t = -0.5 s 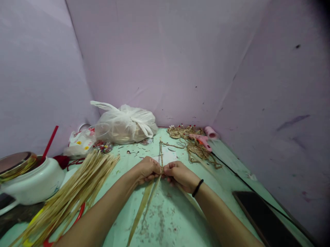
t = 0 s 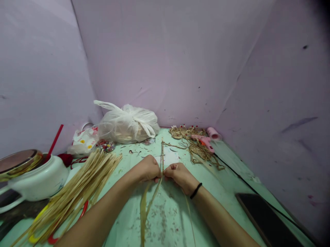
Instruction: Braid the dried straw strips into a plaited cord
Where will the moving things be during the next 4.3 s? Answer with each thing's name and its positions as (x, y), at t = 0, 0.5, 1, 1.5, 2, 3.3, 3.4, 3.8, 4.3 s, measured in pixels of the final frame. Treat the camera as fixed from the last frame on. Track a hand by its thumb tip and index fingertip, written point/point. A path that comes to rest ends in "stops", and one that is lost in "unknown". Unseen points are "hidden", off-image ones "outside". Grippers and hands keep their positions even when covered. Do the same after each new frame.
plaited straw cord with loose ends: (162, 170) (163, 160) (165, 172) stops
dried straw strip: hidden hidden hidden hidden hidden hidden hidden (99, 180) (146, 189)
left hand: (159, 177)/(159, 179) (169, 181)/(167, 180) (166, 176)/(166, 179) (164, 177)/(160, 176) (165, 175)/(161, 175) (111, 158)/(110, 155) (111, 159)/(111, 157) (118, 153)/(117, 155) (161, 177)/(160, 178)
right hand: (166, 176)/(166, 179) (167, 176)/(168, 176) (166, 177)/(167, 177) (170, 183)/(169, 186) (167, 171)/(169, 173) (162, 175)/(165, 180) (162, 175)/(165, 179) (162, 176)/(166, 180) (164, 176)/(165, 179)

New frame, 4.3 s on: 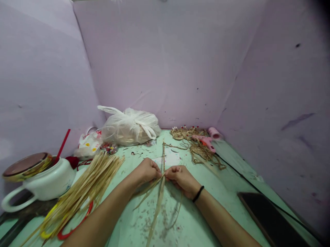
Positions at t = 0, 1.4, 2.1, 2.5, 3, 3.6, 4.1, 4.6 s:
dried straw strip: (147, 189) (177, 194) (181, 197) hidden hidden hidden hidden hidden
left hand: (162, 176)/(161, 178) (166, 178)/(167, 174) (164, 174)/(164, 176) (164, 175)/(158, 173) (163, 176)/(157, 174) (165, 176)/(165, 177) stops
right hand: (165, 176)/(166, 178) (167, 176)/(167, 177) (165, 176)/(168, 177) (166, 176)/(168, 177) (168, 182)/(166, 186) (169, 182)/(173, 182) (171, 194)/(175, 192) (169, 177)/(174, 182)

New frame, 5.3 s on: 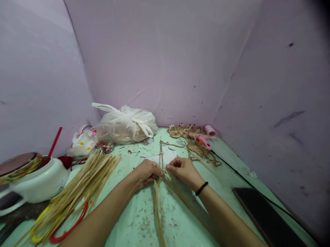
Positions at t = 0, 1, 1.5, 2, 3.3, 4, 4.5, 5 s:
right hand: (165, 167)/(170, 170) (173, 177)/(168, 180) (176, 178)/(173, 180) (165, 173)/(167, 177) (170, 169)/(166, 168) (168, 176)/(167, 178) (168, 177)/(166, 180) (162, 175)/(163, 176)

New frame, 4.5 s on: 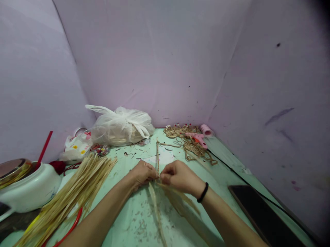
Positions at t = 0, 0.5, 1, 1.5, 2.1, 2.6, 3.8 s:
left hand: (159, 176)/(157, 177) (157, 177)/(157, 179) (153, 178)/(153, 182) (158, 175)/(156, 179) (157, 179)/(155, 179) (157, 178)/(153, 179) (161, 188)/(162, 190)
right hand: (164, 178)/(163, 181) (158, 176)/(159, 178) (159, 178)/(160, 180) (159, 177)/(161, 178) (161, 178)/(160, 180) (161, 184)/(157, 189) (161, 180)/(160, 180)

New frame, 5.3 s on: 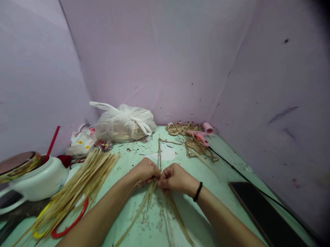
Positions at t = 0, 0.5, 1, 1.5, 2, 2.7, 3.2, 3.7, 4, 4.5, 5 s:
left hand: (160, 176)/(158, 177) (160, 178)/(160, 179) (157, 182)/(156, 186) (161, 181)/(158, 189) (160, 177)/(158, 179) (160, 178)/(156, 178) (161, 177)/(156, 177) (158, 179)/(158, 183) (162, 186)/(161, 192) (161, 174)/(162, 178) (159, 180)/(156, 181)
right hand: (161, 183)/(164, 187) (162, 179)/(163, 181) (163, 179)/(162, 181) (162, 176)/(164, 180) (162, 177)/(163, 178) (167, 179)/(167, 184) (164, 171)/(166, 177) (163, 178)/(163, 181) (163, 177)/(162, 180) (160, 177)/(161, 179) (163, 179)/(163, 181)

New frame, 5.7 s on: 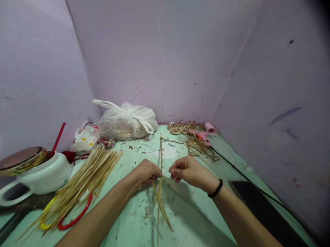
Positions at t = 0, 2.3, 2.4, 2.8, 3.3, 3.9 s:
dried straw strip: hidden (135, 151) (164, 165) (184, 191) (191, 212) (193, 210)
right hand: (171, 174)/(171, 179) (128, 136)/(132, 139) (145, 139)/(148, 142) (168, 169)/(167, 172) (165, 178)/(164, 182) (166, 181)/(165, 182)

